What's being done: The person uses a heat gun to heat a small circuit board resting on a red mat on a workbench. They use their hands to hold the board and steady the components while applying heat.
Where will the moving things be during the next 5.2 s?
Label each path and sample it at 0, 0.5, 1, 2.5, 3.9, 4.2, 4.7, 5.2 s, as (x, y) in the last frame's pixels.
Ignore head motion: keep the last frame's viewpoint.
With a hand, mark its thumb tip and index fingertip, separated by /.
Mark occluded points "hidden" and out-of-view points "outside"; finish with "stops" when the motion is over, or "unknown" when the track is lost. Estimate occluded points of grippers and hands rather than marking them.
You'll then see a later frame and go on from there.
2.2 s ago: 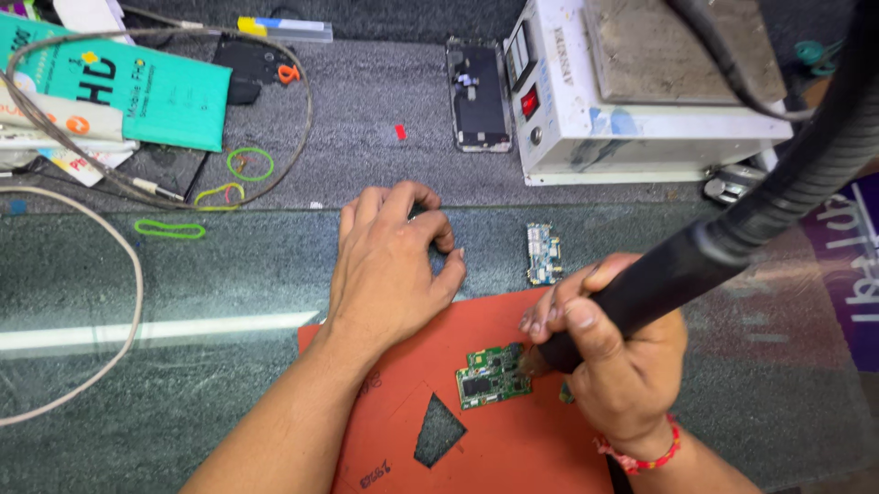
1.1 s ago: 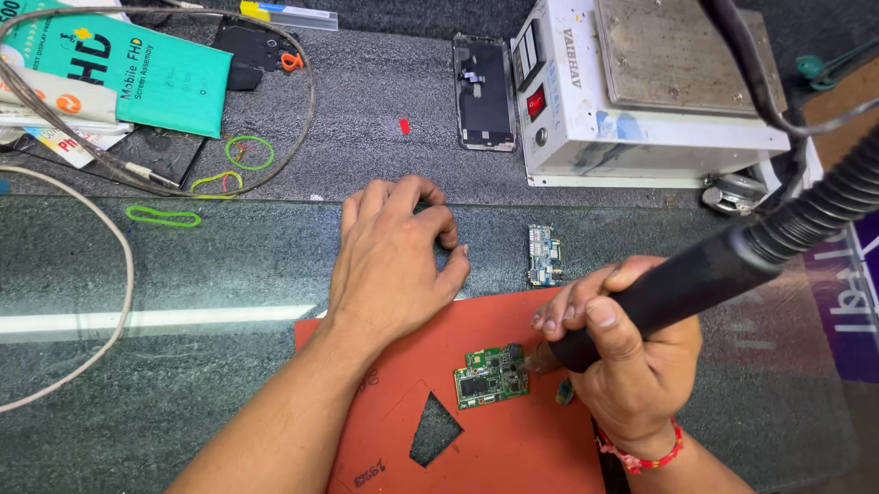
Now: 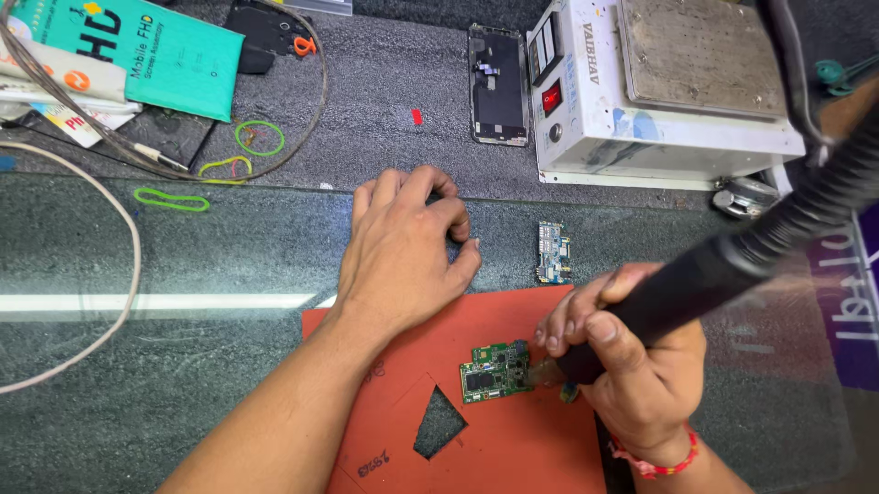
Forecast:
black heat gun with ribbed hose: (659, 305) (653, 302) (640, 309) (636, 314) (634, 305) (602, 314) (627, 306) (635, 307)
right hand: (603, 319)/(614, 293) (595, 328)/(602, 303) (581, 329)/(592, 303) (576, 336)/(582, 310) (586, 325)/(582, 297) (554, 342)/(555, 302) (581, 323)/(579, 294) (590, 326)/(588, 297)

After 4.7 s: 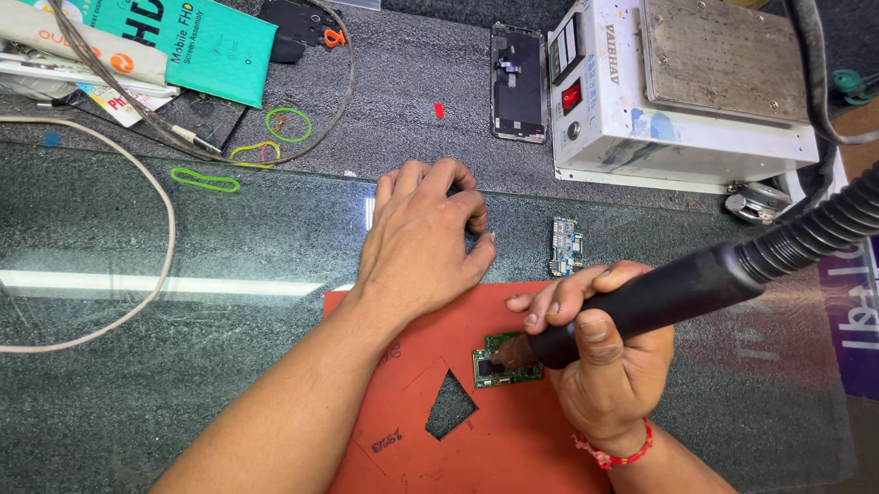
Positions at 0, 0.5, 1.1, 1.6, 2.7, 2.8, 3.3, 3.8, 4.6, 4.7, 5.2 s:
right hand: (599, 317)/(598, 290) (608, 320)/(606, 292) (589, 321)/(592, 290) (585, 318)/(588, 288) (586, 326)/(587, 296) (583, 330)/(581, 294) (599, 318)/(603, 287) (608, 319)/(612, 286) (575, 342)/(585, 309) (589, 334)/(598, 301) (602, 330)/(601, 295)

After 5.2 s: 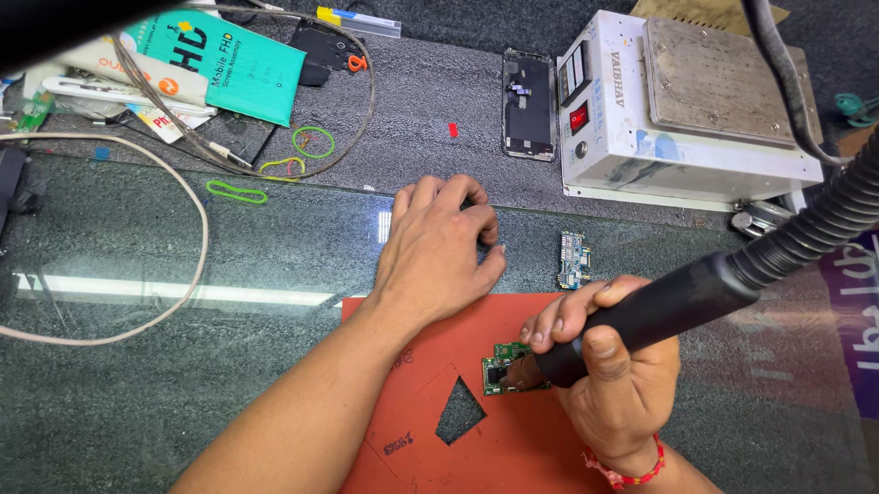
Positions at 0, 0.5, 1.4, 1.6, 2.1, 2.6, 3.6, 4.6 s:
black heat gun with ribbed hose: (651, 312) (629, 322) (486, 303) (428, 262) (430, 271) (430, 264) (462, 284) (460, 284)
small green circuit board: (511, 370) (511, 370) (511, 370) (511, 370) (510, 343) (506, 338) (505, 347) (504, 345)
left hand: (496, 256)/(481, 246) (554, 353)/(570, 293) (535, 328)/(550, 285) (468, 257)/(468, 249) (477, 264)/(468, 276) (473, 255)/(467, 270) (495, 267)/(491, 292) (512, 286)/(485, 306)
right hand: (605, 333)/(604, 301) (590, 349)/(589, 299) (533, 405)/(574, 319) (635, 336)/(670, 297) (529, 370)/(530, 319) (523, 366)/(525, 314) (514, 373)/(515, 319) (515, 371)/(516, 320)

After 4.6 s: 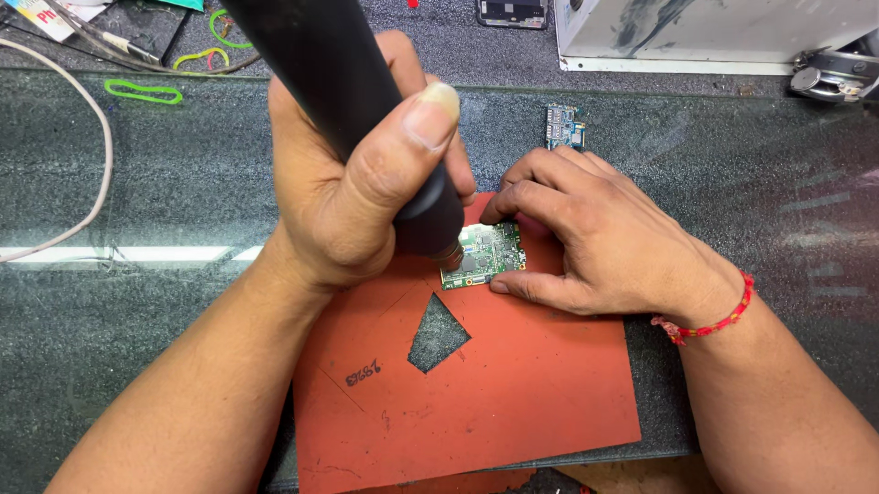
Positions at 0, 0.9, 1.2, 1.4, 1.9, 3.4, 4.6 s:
black heat gun with ribbed hose: (364, 117) (373, 101) (377, 121) (378, 124) (380, 130) (377, 134) (387, 141)
small green circuit board: (483, 255) (489, 256) (499, 258) (501, 259) (502, 263) (507, 255) (514, 255)
left hand: (436, 102)/(421, 167) (457, 93)/(437, 157) (452, 119)/(437, 159) (450, 120)/(425, 159) (452, 120)/(428, 158) (451, 122)/(430, 164) (461, 138)/(444, 167)

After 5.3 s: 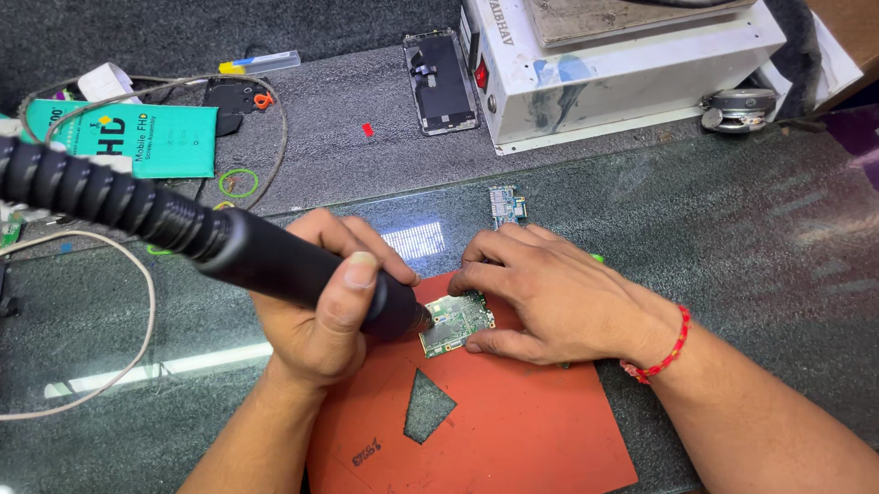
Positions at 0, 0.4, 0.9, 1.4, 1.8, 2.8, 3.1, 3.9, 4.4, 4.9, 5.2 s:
black heat gun with ribbed hose: (313, 276) (314, 277) (323, 280) (312, 263) (309, 257) (301, 236) (312, 231) (327, 207) (270, 223) (290, 239) (271, 220)
small green circuit board: (456, 322) (457, 326) (457, 323) (449, 326) (443, 327) (437, 322) stops
left hand: (365, 265)/(366, 275) (365, 268)/(364, 281) (380, 280)/(376, 290) (370, 246)/(364, 279) (358, 248)/(360, 291) (348, 229)/(358, 257) (351, 227)/(370, 256) (375, 231)/(376, 267) (309, 217)/(344, 239) (319, 218)/(356, 248) (298, 190)/(331, 244)
right hand: (475, 349)/(459, 295) (477, 350)/(459, 295) (475, 351)/(461, 295) (466, 350)/(450, 298) (460, 349)/(447, 293) (453, 345)/(436, 289) (458, 342)/(442, 281) (457, 343)/(440, 284) (458, 348)/(437, 291) (460, 349)/(445, 292) (456, 347)/(437, 293)

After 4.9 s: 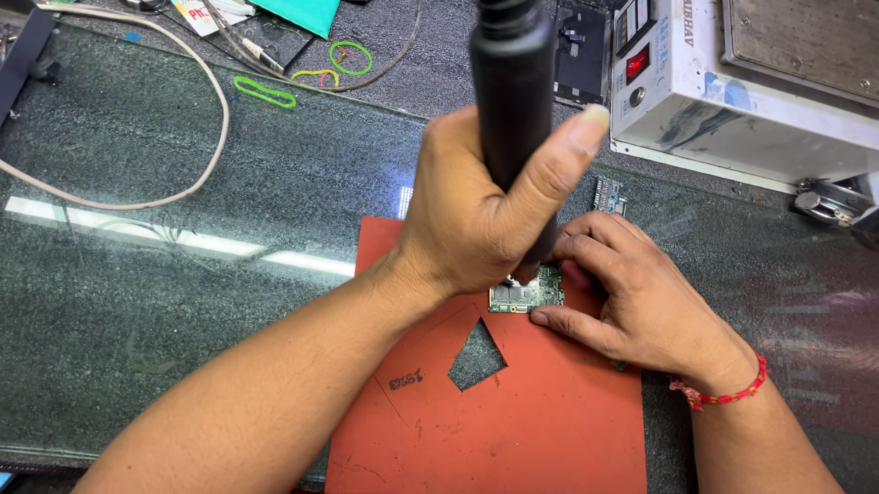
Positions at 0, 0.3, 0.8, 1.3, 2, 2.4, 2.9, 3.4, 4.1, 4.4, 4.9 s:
black heat gun with ribbed hose: (516, 137) (503, 107) (538, 187) (662, 228) (715, 193) (723, 190) (715, 196) stops
small green circuit board: (526, 288) (527, 283) (550, 291) stops
left hand: (600, 129)/(568, 179) (585, 88)/(534, 163) (602, 178)/(576, 223) (649, 229)/(621, 219) (514, 333)/(534, 262) (515, 332)/(547, 257) (517, 337)/(552, 251) (517, 340)/(554, 254) (517, 339)/(536, 259) (514, 340)/(528, 262) (518, 343)/(558, 253)
right hand: (539, 319)/(547, 260) (537, 316)/(539, 258) (619, 322)/(575, 239) (635, 326)/(602, 268) (609, 263)/(635, 200) (630, 253)/(647, 192) (620, 249)/(644, 194) (614, 248)/(644, 194) (610, 252)/(638, 199) (610, 249)/(637, 200) (618, 252)/(643, 197)

